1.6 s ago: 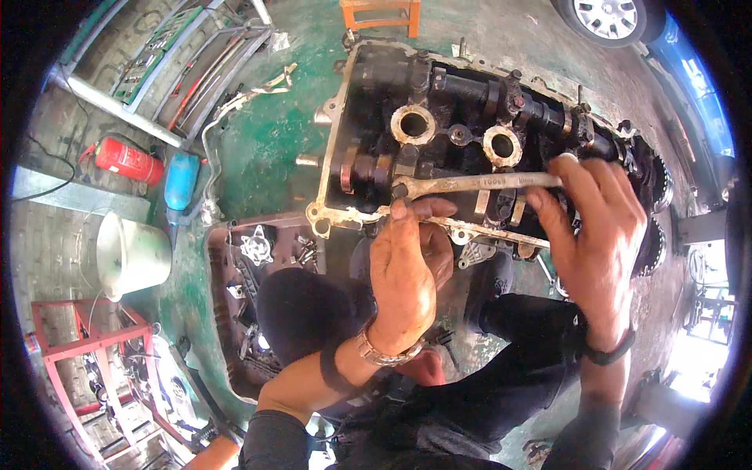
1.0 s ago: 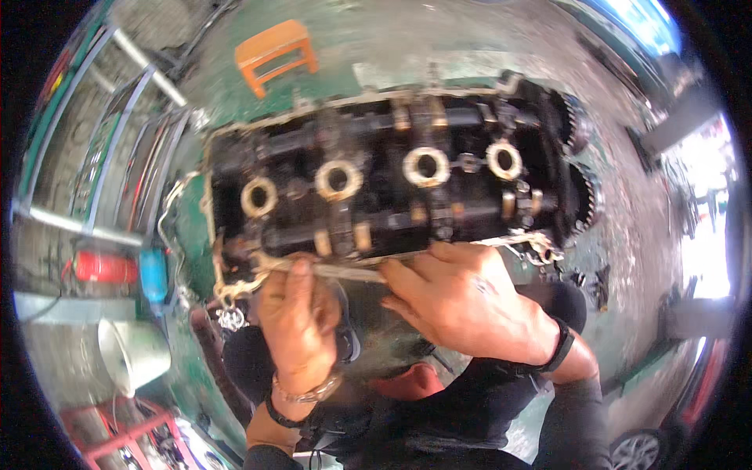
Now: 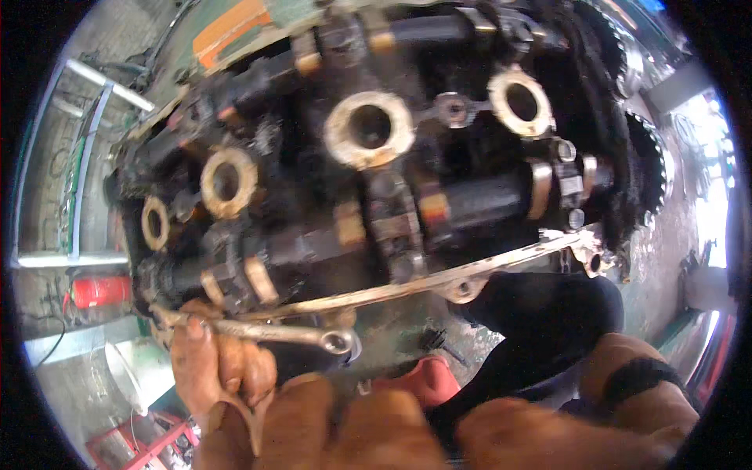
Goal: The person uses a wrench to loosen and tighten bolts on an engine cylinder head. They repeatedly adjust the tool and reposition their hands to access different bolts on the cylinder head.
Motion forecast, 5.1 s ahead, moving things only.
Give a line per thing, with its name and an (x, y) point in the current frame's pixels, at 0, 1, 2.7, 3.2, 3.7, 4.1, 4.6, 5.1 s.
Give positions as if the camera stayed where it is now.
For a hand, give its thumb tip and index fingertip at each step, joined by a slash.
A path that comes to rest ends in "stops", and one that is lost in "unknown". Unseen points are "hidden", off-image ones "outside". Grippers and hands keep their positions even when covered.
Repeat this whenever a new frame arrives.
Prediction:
silver combination wrench: (253, 330) (224, 319) (332, 189) (290, 313) (292, 262) (238, 243) (227, 229) (187, 209)
left hand: (216, 343)/(214, 325) (198, 352)/(171, 317) (212, 247)/(217, 219) (207, 298)/(253, 281) (215, 286)/(250, 315) (200, 285)/(252, 280) (202, 285)/(255, 274) (166, 296)/(207, 336)
right hand: (416, 460)/(388, 446) outside/(387, 457) (291, 368)/(283, 313) (373, 371)/(360, 321) (391, 243)/(375, 204) (282, 191)/(283, 172) (243, 152)/(249, 142) (189, 185)/(203, 142)

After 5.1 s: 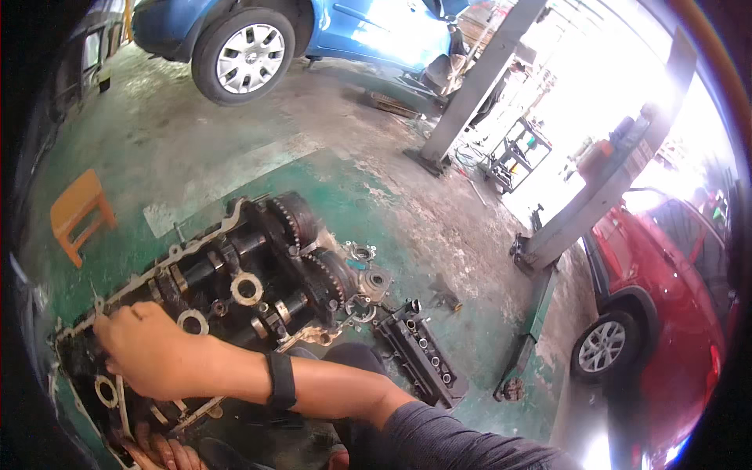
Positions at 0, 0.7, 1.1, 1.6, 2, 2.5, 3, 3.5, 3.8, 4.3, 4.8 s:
silver combination wrench: (119, 382) (115, 395) (119, 399) (129, 405) (139, 413) (140, 422) (146, 429) (172, 432) (178, 431) (192, 428) (181, 421)
left hand: (124, 442)/(160, 462) (118, 438)/(151, 454) (119, 440)/(153, 460) (120, 439)/(153, 459) (119, 439)/(148, 457) (146, 445)/(120, 428) (119, 440)/(119, 409) (125, 451)/(143, 422) (128, 441)/(157, 415) (132, 428)/(169, 404) (154, 418)/(175, 398)
right hand: (117, 367)/(115, 341) (108, 371)/(113, 353) (116, 371)/(121, 361) (138, 387)/(143, 372) (164, 411)/(165, 394) (188, 425)/(171, 402) (194, 434)/(186, 417) (215, 433)/(210, 425) (230, 430)/(217, 421) (230, 444)/(213, 424) (202, 424)/(179, 414)

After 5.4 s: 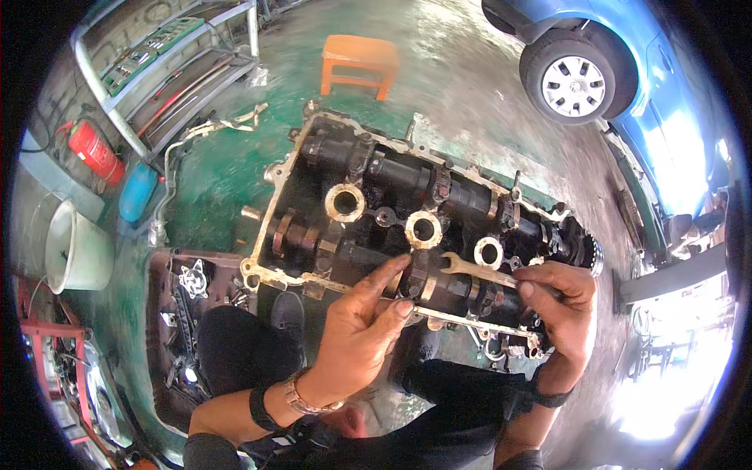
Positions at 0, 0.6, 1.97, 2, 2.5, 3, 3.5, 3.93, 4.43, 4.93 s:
silver combination wrench: (499, 277) (480, 270) (460, 303) (454, 307) (496, 291) (481, 271) (467, 258) (466, 273) (446, 302) (412, 321)
left hand: (413, 300)/(404, 258) (423, 317)/(411, 255) (421, 317)/(407, 257) (421, 318)/(406, 258) (417, 316)/(407, 256) (417, 318)/(408, 258) (410, 314)/(394, 256) (408, 311)/(391, 253) (407, 311)/(387, 250) (403, 310)/(384, 255)
right hand: (520, 287)/(518, 276) (502, 277)/(499, 269) (467, 340)/(473, 309) (458, 347)/(468, 312) (516, 312)/(514, 292) (498, 277)/(492, 270) (481, 250)/(493, 251) (476, 270)/(490, 271) (453, 354)/(450, 313) (384, 396)/(396, 363)

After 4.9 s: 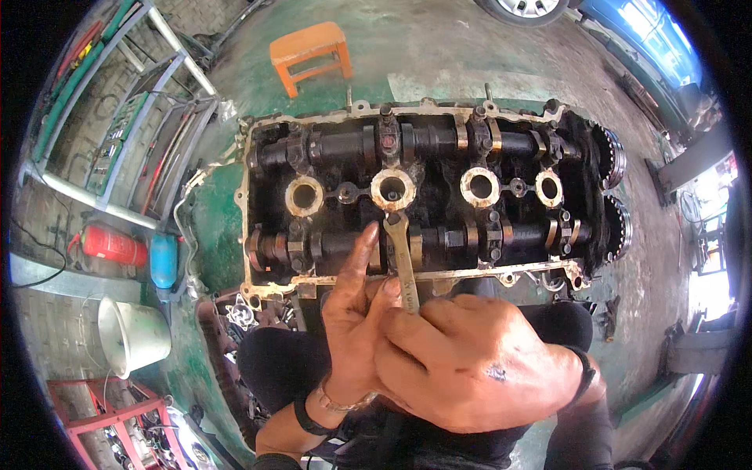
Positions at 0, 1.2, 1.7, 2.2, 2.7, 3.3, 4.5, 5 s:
silver combination wrench: (409, 294) (295, 229) (474, 143) (493, 179) (478, 187) (473, 180) (465, 189) (464, 196)
left hand: (403, 283)/(372, 231) (399, 313)/(387, 279) (402, 292)/(367, 235) (407, 294)/(371, 230) stops
right hand: (401, 381)/(398, 345) (290, 246)/(285, 230) (554, 62)/(493, 95) (543, 134)/(519, 108) (537, 140)/(512, 123) (519, 138)/(514, 134) (502, 160)/(504, 169) (500, 170)/(510, 184)

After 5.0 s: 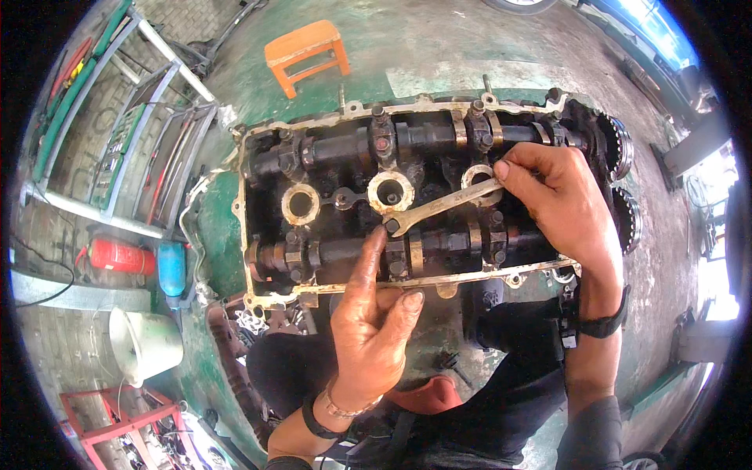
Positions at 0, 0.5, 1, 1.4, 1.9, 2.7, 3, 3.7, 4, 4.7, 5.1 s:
silver combination wrench: (466, 195) (468, 206) (472, 212) (469, 221) (468, 236) (472, 241) (494, 212) (470, 217) (469, 226) (465, 244) (466, 235)
left hand: (415, 297)/(372, 234) (416, 293)/(370, 229) (416, 296)/(371, 231) (418, 301)/(376, 232) (418, 298)/(376, 232) (415, 295)/(370, 231) (414, 298)/(372, 231) (416, 298)/(374, 232) (413, 296)/(369, 230) (432, 284)/(378, 217) (425, 285)/(375, 219)
right hand: (502, 166)/(514, 180) (516, 185)/(530, 192) (503, 215)/(496, 194) (494, 232)/(480, 211) (499, 257)/(482, 228) (504, 262)/(492, 232) (513, 225)/(503, 204) (491, 223)/(482, 206) (491, 234)/(480, 215) (485, 263)/(476, 239) (487, 254)/(475, 230)

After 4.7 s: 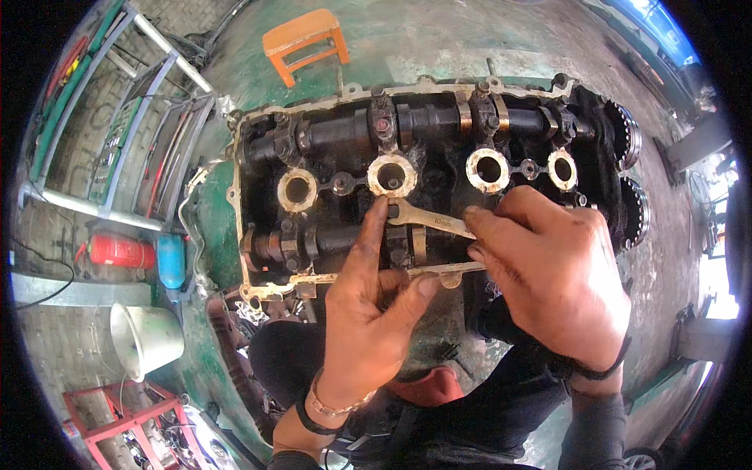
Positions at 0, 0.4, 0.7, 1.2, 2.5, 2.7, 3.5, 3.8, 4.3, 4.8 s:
silver combination wrench: (470, 231) (470, 222) (472, 219) (472, 222) (480, 239) (503, 199) (473, 193) (467, 188) (468, 199) (466, 231)
right hand: (491, 252)/(481, 226) (492, 242)/(480, 217) (494, 237)/(482, 211) (493, 241)/(480, 215) (509, 275)/(494, 227) (531, 225)/(518, 189) (505, 204)/(488, 177) (494, 192)/(477, 171) (493, 209)/(475, 181) (493, 266)/(477, 219)

